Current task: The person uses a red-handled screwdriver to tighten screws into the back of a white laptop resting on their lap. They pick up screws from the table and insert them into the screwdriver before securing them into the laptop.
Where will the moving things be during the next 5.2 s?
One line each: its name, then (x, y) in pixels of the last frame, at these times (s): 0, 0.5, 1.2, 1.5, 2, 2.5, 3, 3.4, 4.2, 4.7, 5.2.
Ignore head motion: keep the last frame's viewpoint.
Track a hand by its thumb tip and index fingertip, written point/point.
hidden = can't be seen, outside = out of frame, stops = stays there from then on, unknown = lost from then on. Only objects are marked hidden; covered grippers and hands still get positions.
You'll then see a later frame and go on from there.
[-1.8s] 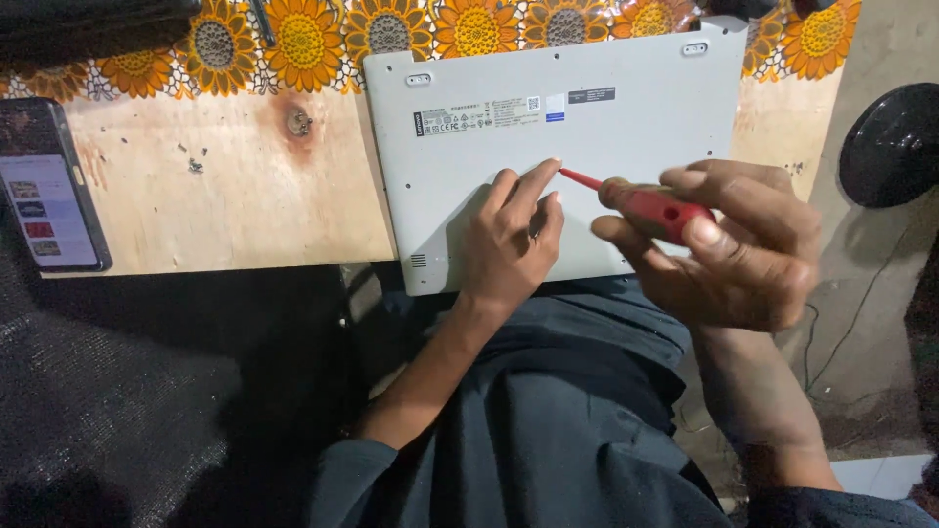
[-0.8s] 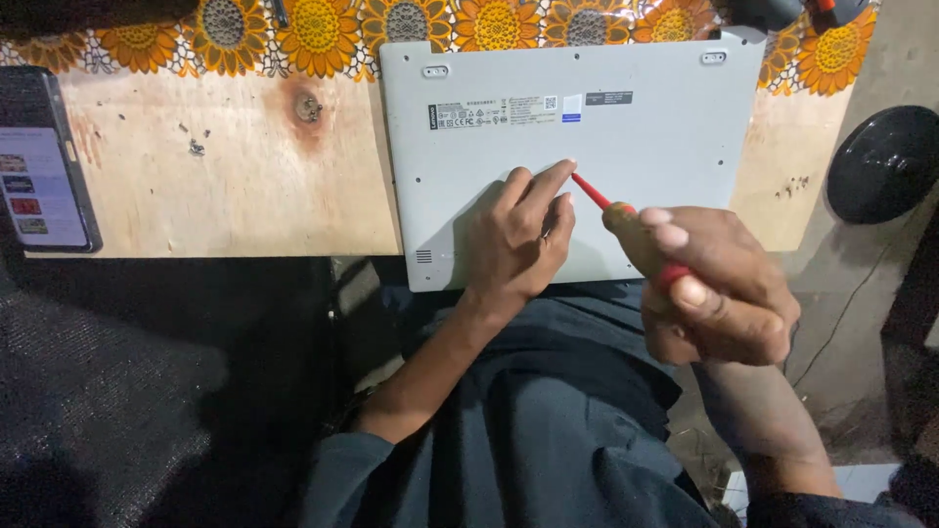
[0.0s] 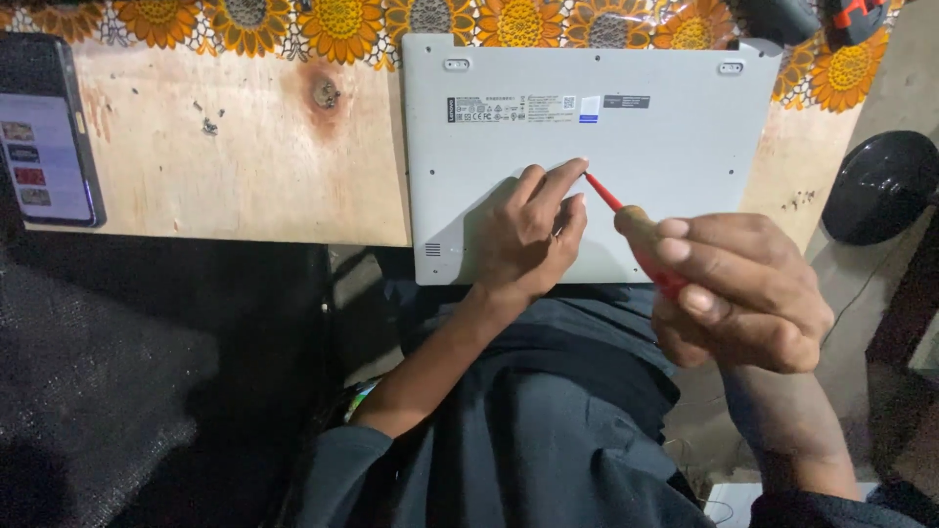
red-handled screwdriver: (638, 232) (661, 214) (654, 202) (654, 204) (655, 201) (643, 204) (647, 208) (633, 197) (629, 207) (643, 205) (637, 201)
right hand: (654, 296)/(701, 304) (676, 241)/(743, 254) (661, 228)/(743, 238) (683, 220)/(683, 223) (650, 233)/(700, 197) (663, 238)/(711, 239) (642, 256)/(716, 234) (631, 256)/(689, 220) (661, 255)/(686, 243) (629, 243)/(716, 225) (662, 238)/(694, 231)

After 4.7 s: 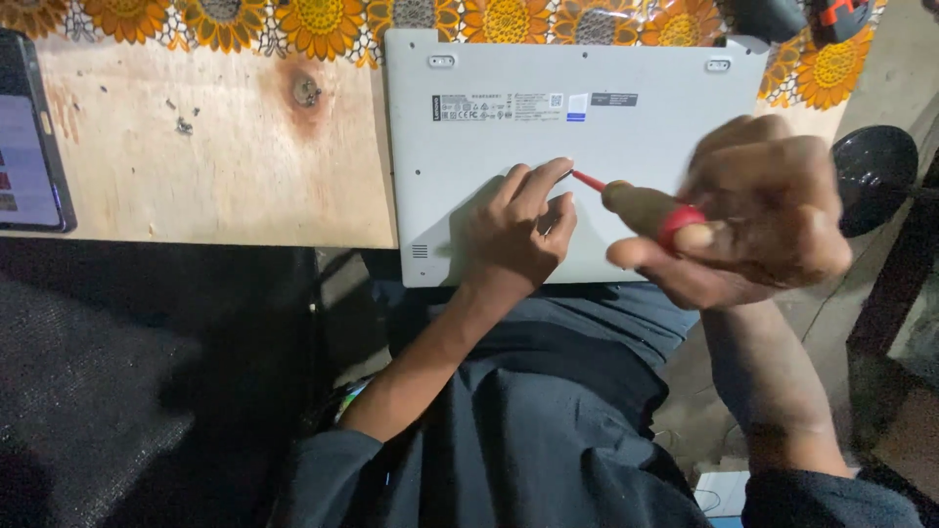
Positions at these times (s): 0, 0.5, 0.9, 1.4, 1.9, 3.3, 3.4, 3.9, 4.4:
red-handled screwdriver: (638, 207) (632, 203) (631, 206) (634, 206) (625, 199) (628, 213) (637, 212) (660, 216) (685, 228)
left hand: (556, 191)/(569, 164) (556, 194)/(570, 166) (559, 195)/(569, 165) (557, 193)/(570, 168) (557, 194)/(569, 168) (556, 193)/(570, 172) (560, 195)/(570, 172) (567, 198)/(573, 171) (405, 179)/(410, 157)
right hand: (623, 246)/(712, 228) (657, 241)/(690, 234) (645, 243)/(673, 236) (609, 250)/(679, 227) (605, 248)/(669, 225) (623, 263)/(654, 257) (613, 234)/(677, 245) (663, 230)/(725, 247) (667, 247)/(768, 262)

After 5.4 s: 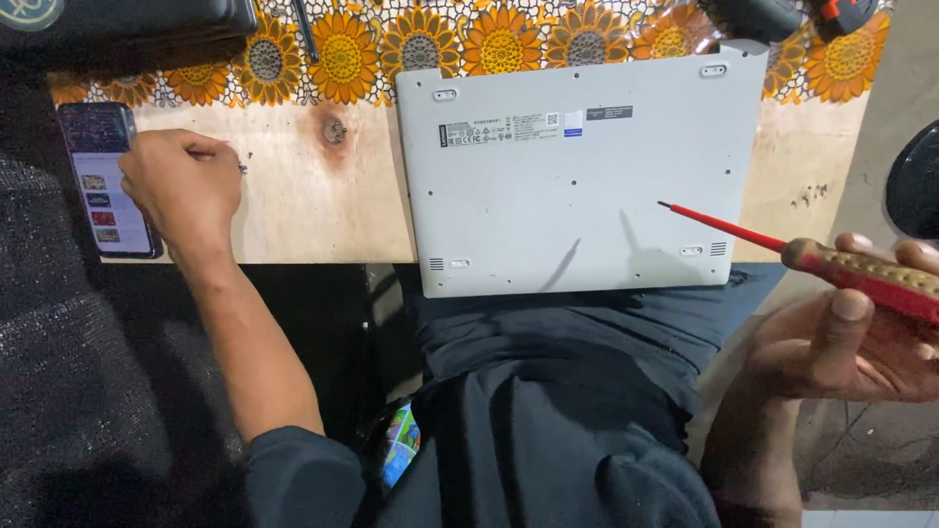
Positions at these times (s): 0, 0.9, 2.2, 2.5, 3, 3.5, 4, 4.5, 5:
red-handled screwdriver: (810, 257) (804, 264) (795, 263) (795, 264) (791, 272) (790, 272) (792, 271) (793, 270) (832, 278)
left hand: (208, 154)/(227, 153) (237, 175)/(236, 162) (321, 129)/(333, 110) (323, 131)/(330, 124) (344, 136)/(324, 132) (323, 131)/(330, 127) (326, 125)/(334, 121) (334, 126)/(330, 122) (319, 156)/(313, 155)
right hand: (853, 291)/(931, 292) (860, 311)/(924, 282) (848, 306)/(933, 306) (844, 305)/(924, 301) (842, 313)/(929, 318) (834, 306)/(936, 318) (832, 305)/outside (835, 303)/(932, 311) (903, 327)/outside

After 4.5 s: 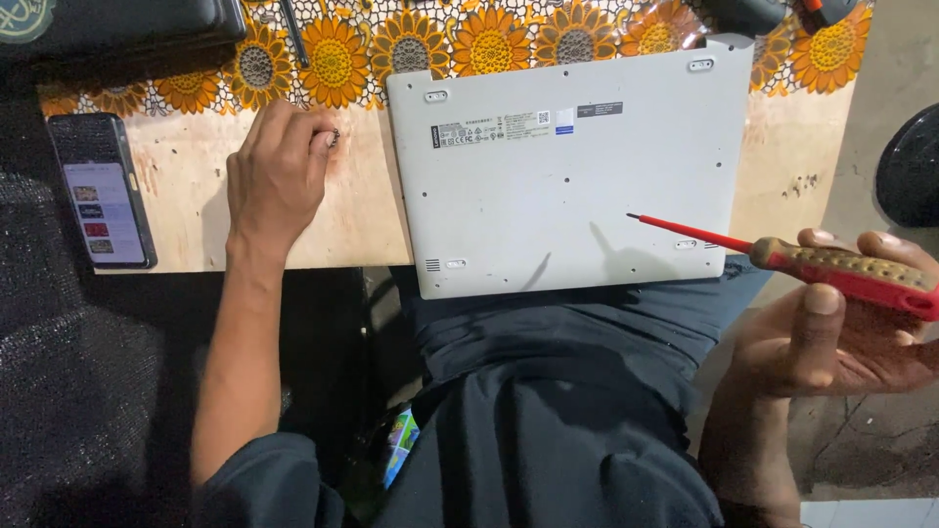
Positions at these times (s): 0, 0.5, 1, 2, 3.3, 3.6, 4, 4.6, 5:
red-handled screwdriver: (784, 257) (822, 263) (837, 314) (821, 312) (814, 302) (828, 303) (851, 315) (904, 257) outside
small dark screw: hidden hidden (627, 255) (615, 254) (625, 245) (652, 243) (717, 257) (745, 180) (776, 63)
left hand: (325, 129)/(321, 125) (310, 158)/(304, 158) (625, 249)/(633, 242) (618, 251)/(630, 242) (622, 240)/(641, 229) (625, 253)/(619, 237) (678, 308)/(678, 309) (723, 329)/(723, 324) (720, 132)/(731, 83)
right hand: (826, 287)/(921, 291) (894, 308)/outside (898, 355)/outside (875, 354)/outside (851, 342)/outside (873, 343)/outside (881, 341)/outside (927, 301)/outside outside

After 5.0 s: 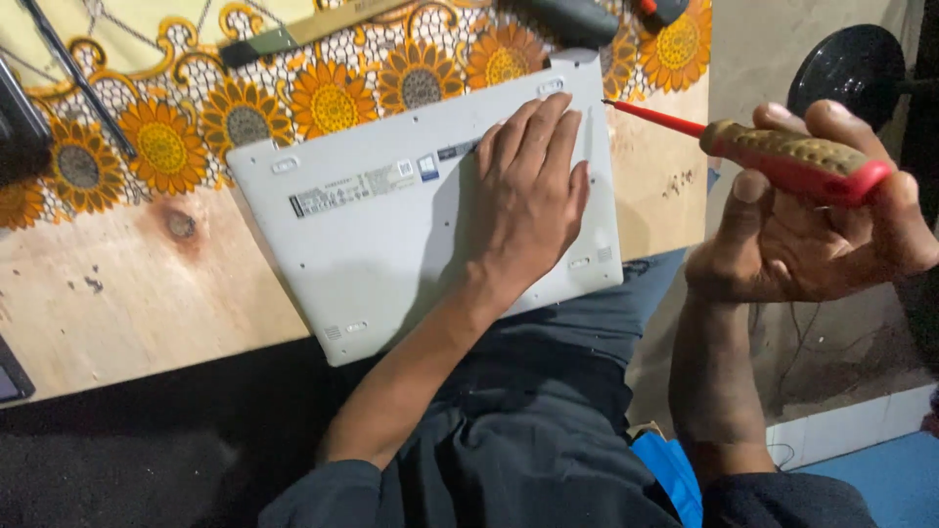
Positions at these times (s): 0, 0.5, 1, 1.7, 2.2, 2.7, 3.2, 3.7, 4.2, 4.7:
red-handled screwdriver: (741, 145) (731, 42) (705, 27) (630, 9) (640, 90) (698, 203) (614, 246) (632, 298) (457, 443) (556, 302)
small dark screw: (605, 101) (586, 54) (578, 50) (571, 54) (564, 69) stops
small dark screw: hidden hidden hidden hidden hidden hidden hidden hidden (180, 228) (271, 208)
left hand: (580, 163)/(576, 117) (580, 120)/(577, 93) (577, 119)/(575, 91) (576, 131)/(573, 92) (569, 138)/(569, 110) (562, 148)/(568, 111) (473, 269)/(481, 254) (173, 252)/(162, 230) (171, 242)/(167, 230) (321, 279)/(338, 277)
right hand: (762, 183)/(893, 189) (745, 88)/(884, 61) (706, 67)/(833, 39) (649, 43)/(696, 9) (668, 88)/(751, 107) (763, 231)/(848, 262) (645, 283)/(726, 300) (725, 263)/(739, 236) (475, 438)/(455, 365) (563, 317)/(668, 280)

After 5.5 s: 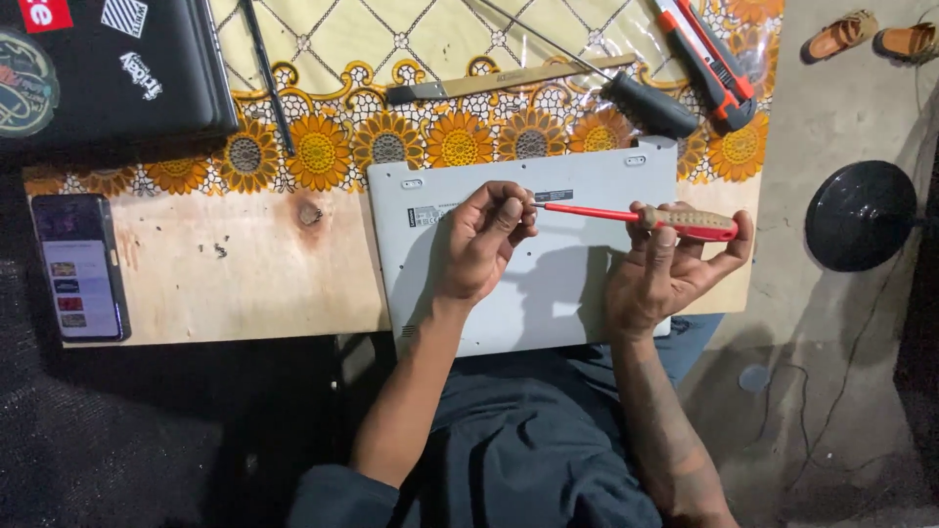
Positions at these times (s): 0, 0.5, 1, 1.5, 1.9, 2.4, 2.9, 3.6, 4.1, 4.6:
red-handled screwdriver: (643, 217) (638, 220) (637, 229) (633, 230) (627, 248) (632, 257) (631, 208) (588, 195) (567, 178) (500, 161)
small dark screw: (533, 205) (531, 202) (528, 199) (526, 198) (518, 196) (519, 196) (525, 183) (503, 178) (495, 181) hidden
left hand: (516, 203)/(523, 197) (515, 201)/(522, 196) (512, 197)/(519, 191) (508, 195)/(516, 189) (501, 192)/(509, 186) (510, 198)/(518, 190) (507, 206)/(511, 190) (506, 196)/(512, 165) stops
right hand: (669, 229)/(744, 218) (663, 232)/(743, 224) (654, 242)/(744, 242) (651, 245)/(744, 247) (635, 263)/(740, 280) (635, 274)/(762, 313) (636, 216)/(741, 230) (583, 195)/(668, 187) (579, 195)/(617, 153) (492, 185)/(511, 155)

